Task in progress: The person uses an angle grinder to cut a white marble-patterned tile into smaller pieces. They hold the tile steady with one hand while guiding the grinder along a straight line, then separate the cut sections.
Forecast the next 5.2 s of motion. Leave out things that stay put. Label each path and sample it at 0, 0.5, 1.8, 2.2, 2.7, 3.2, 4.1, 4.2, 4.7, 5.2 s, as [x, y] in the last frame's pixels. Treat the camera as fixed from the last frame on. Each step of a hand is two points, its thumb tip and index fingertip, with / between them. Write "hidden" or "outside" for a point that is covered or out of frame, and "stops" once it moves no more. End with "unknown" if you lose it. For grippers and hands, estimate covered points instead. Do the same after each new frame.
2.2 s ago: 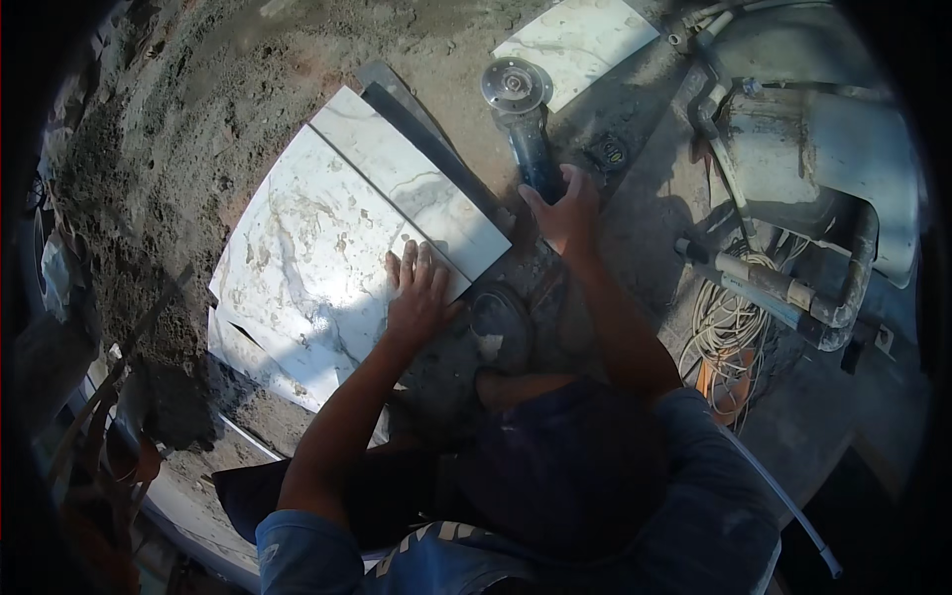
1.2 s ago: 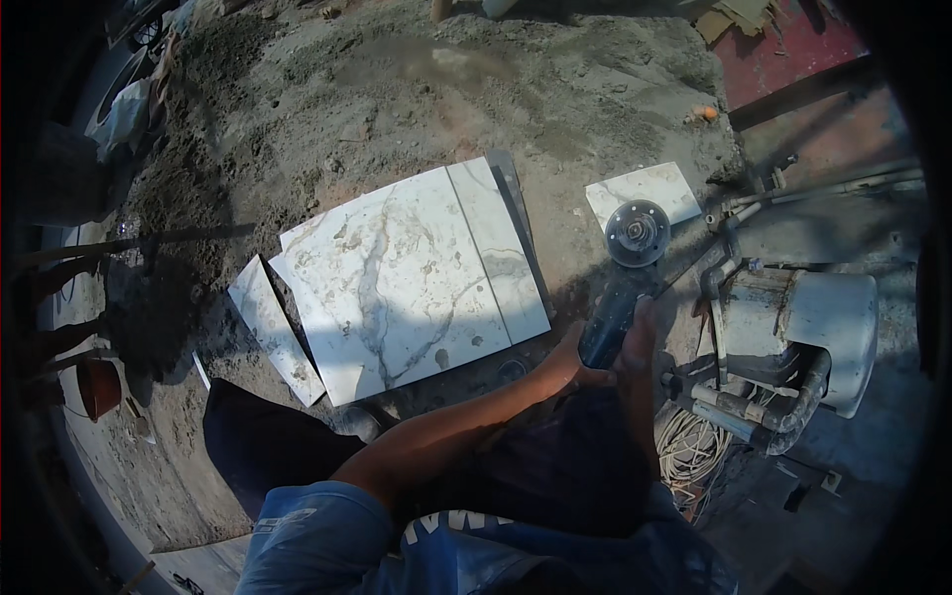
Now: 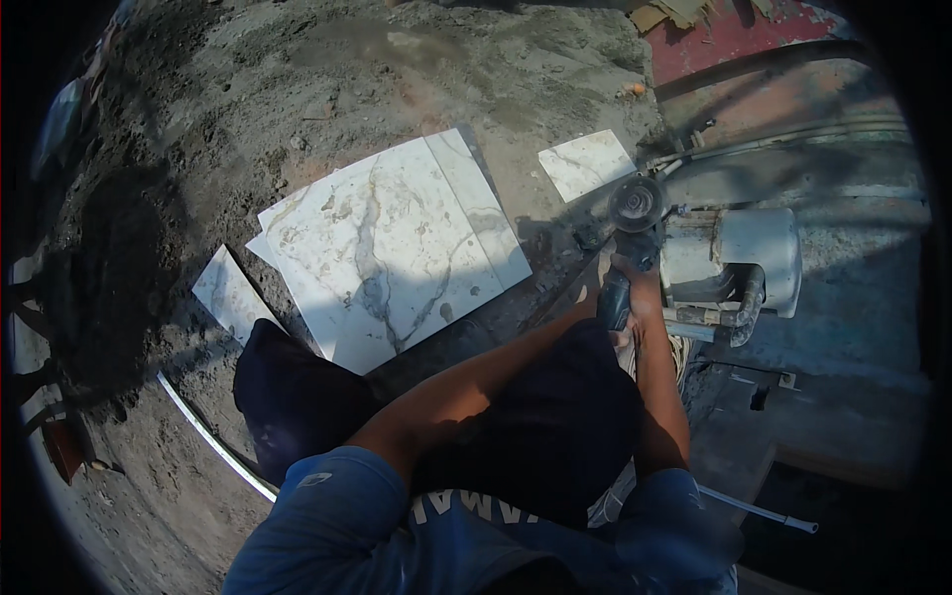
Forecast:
blue angle grinder: [626, 260] [607, 295] [561, 323] [562, 323] [563, 323] [559, 321] [530, 274] [529, 267] [511, 237] [492, 200]
left hand: [620, 340]/[606, 302] [444, 267]/[420, 203] [438, 268]/[430, 202] stops
right hand: [614, 258]/[631, 245] [596, 295]/[606, 271] [551, 336]/[556, 295] [552, 337]/[557, 291] [551, 337]/[556, 293] [548, 335]/[555, 292] [522, 284]/[535, 246] [519, 276]/[533, 239] [493, 243]/[512, 208] [473, 203]/[490, 181]

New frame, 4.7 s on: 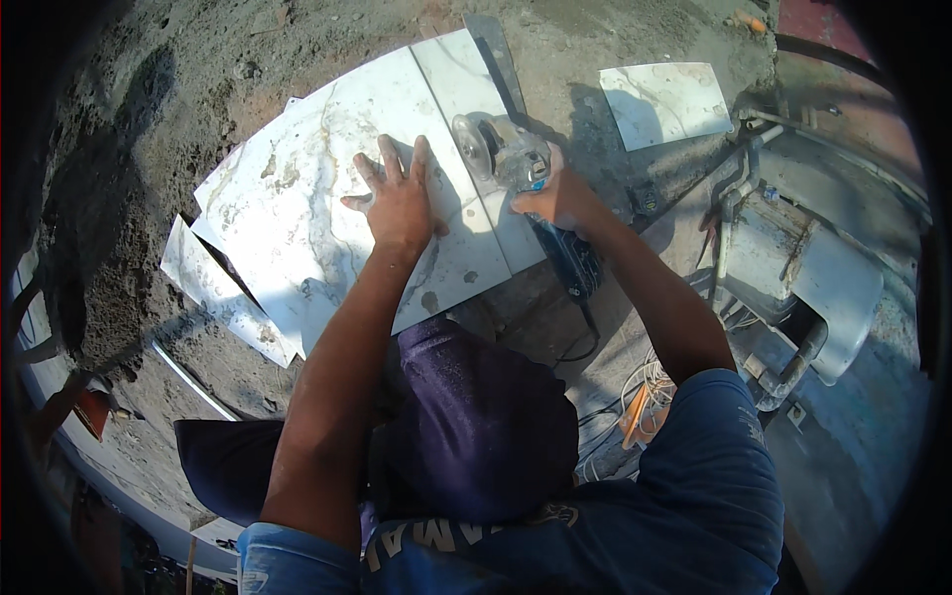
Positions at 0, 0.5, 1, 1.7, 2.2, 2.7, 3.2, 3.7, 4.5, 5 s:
blue angle grinder: [535, 196] [514, 138] [489, 84] [532, 184] [561, 270] [576, 314] [562, 274] [525, 175] [505, 126] [549, 243]
right hand: [506, 209]/[546, 147] [482, 146]/[518, 102] [454, 86]/[484, 73] [506, 190]/[536, 136] [544, 284]/[574, 214] [556, 331]/[581, 267] [543, 292]/[574, 226] [496, 183]/[534, 123] [476, 136]/[501, 114] [529, 258]/[562, 192]

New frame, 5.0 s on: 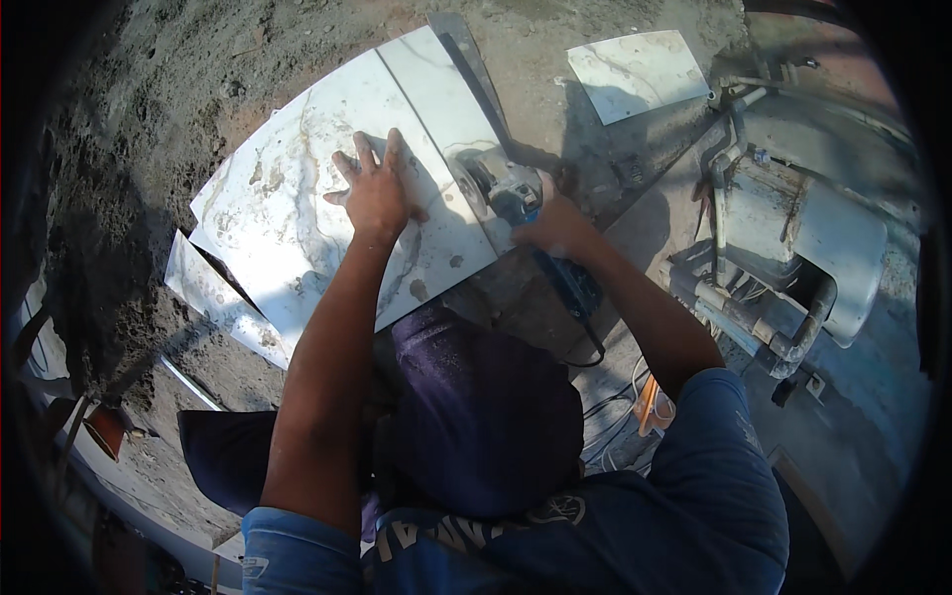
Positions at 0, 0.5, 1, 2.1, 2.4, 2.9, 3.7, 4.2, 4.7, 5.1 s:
blue angle grinder: [533, 222] [562, 286] [615, 287] [624, 225] [615, 238] [657, 256] [603, 194] [588, 165] [578, 161] [576, 164]
large stained white marble tile: [341, 201] [341, 201] [341, 201] [314, 210] [325, 209] stops
narrow white marble tile: [460, 137] [460, 137] [460, 137] [460, 137] [460, 137] [478, 140] [510, 164] stops
left hand: [415, 223]/[397, 132] [414, 217]/[394, 131] [420, 218]/[395, 133] [467, 284]/[462, 231] [546, 264]/[561, 218] [585, 204]/[562, 195] [491, 177]/[456, 142] stops
right hand: [513, 238]/[541, 170] [543, 306]/[565, 238] [625, 266]/[610, 267] [624, 234]/[599, 222] [615, 248]/[594, 231] [653, 270]/[637, 245] [586, 208]/[592, 186] [574, 177]/[567, 157] [564, 175]/[565, 151] [563, 179]/[570, 153]

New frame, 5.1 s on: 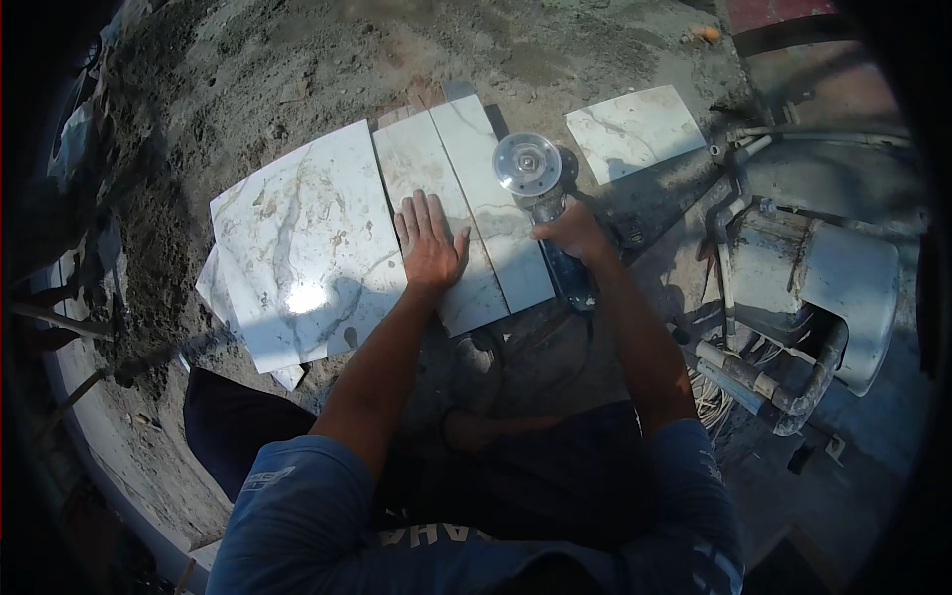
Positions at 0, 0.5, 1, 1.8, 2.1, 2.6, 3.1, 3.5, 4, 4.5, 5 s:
blue angle grinder: [549, 220] [593, 275] [599, 244] [573, 204] [582, 209] [585, 208] [566, 211] stops
large stained white marble tile: [309, 245] [309, 245] [309, 245] [293, 238] [310, 240] [316, 243] [314, 237] [333, 237] [323, 241] [331, 237] [331, 235]
narrow white marble tile: [463, 213] [463, 213] [463, 213] [463, 213] [463, 213] [463, 213] [463, 213] [463, 213] [463, 213] [457, 206] [445, 201]
left hand: [465, 232]/[429, 197] [455, 251]/[432, 218] [313, 254]/[283, 253] [226, 285]/[223, 311] [234, 280]/[240, 312] [239, 279]/[248, 311] [229, 281]/[246, 309] [248, 283]/[263, 315] stops
right hand: [531, 234]/[546, 211] [570, 280]/[571, 263] [578, 239]/[581, 237] [551, 205]/[588, 192] [562, 215]/[600, 201] [569, 222]/[606, 208] [388, 306]/[419, 286] [424, 314]/[449, 288] [413, 305]/[432, 281] [514, 246]/[536, 238] [481, 233]/[505, 239]

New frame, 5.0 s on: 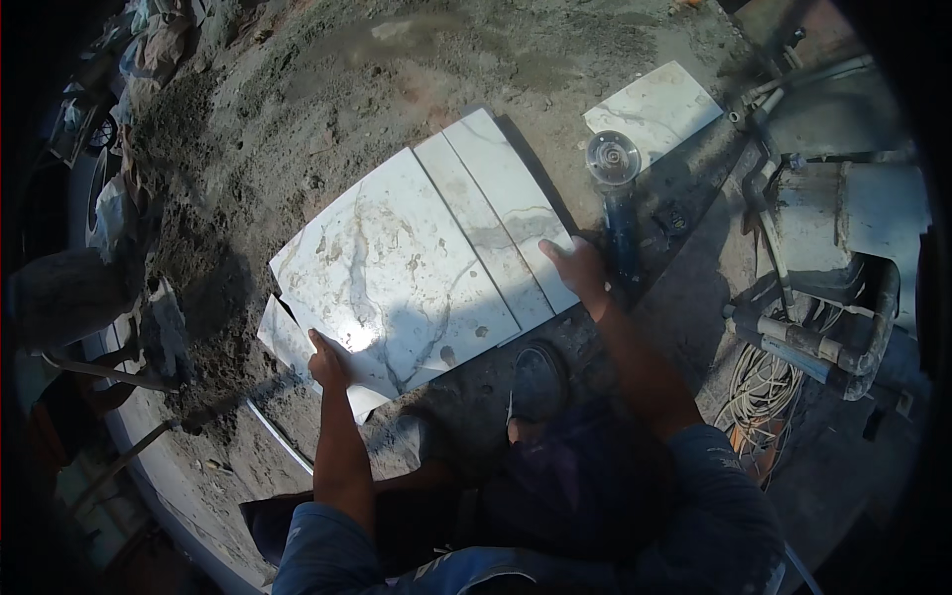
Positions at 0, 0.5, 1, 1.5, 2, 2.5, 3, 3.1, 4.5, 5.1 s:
large stained white marble tile: [394, 271] [398, 270] [397, 268] [395, 265] [393, 266] [400, 275] [408, 283] [412, 283] [405, 283] [394, 281]
left hand: [312, 330]/[334, 355] [315, 326]/[336, 352] [319, 324]/[331, 353] [317, 322]/[323, 352] [316, 323]/[321, 356] [348, 201]/[329, 183] [396, 170]/[376, 164] [398, 170]/[378, 163] [403, 172]/[379, 152] [399, 176]/[371, 155]
right hand: [541, 244]/[564, 246] [513, 249]/[548, 240] [504, 256]/[543, 240] [503, 258]/[536, 248] [503, 260]/[535, 248] [514, 334]/[509, 343] [481, 344]/[478, 346] [478, 344]/[478, 346] [496, 325]/[491, 335] [584, 258]/[608, 254]

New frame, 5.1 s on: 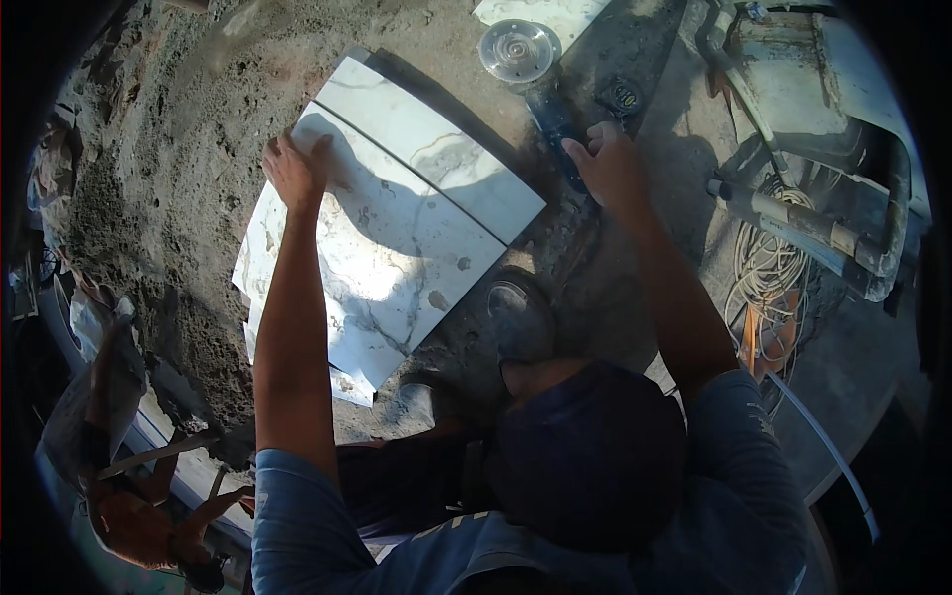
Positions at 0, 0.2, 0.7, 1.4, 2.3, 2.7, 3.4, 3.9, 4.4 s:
blue angle grinder: [547, 110] [558, 110] [556, 154] [565, 193] [590, 268] [589, 275] [584, 276] [584, 273] [571, 268]
left hand: [331, 135]/[294, 127] [373, 153]/[336, 141] [614, 280]/[572, 190] [612, 307]/[586, 223] [446, 252]/[398, 186] [445, 250]/[399, 184] unknown
right hand: [559, 155]/[585, 145] [548, 125]/[581, 101] [561, 171]/[568, 148] [610, 166]/[585, 163] [584, 284]/[604, 204] [591, 291]/[608, 221] [588, 292]/[610, 224] [586, 290]/[609, 224] [579, 284]/[600, 216]

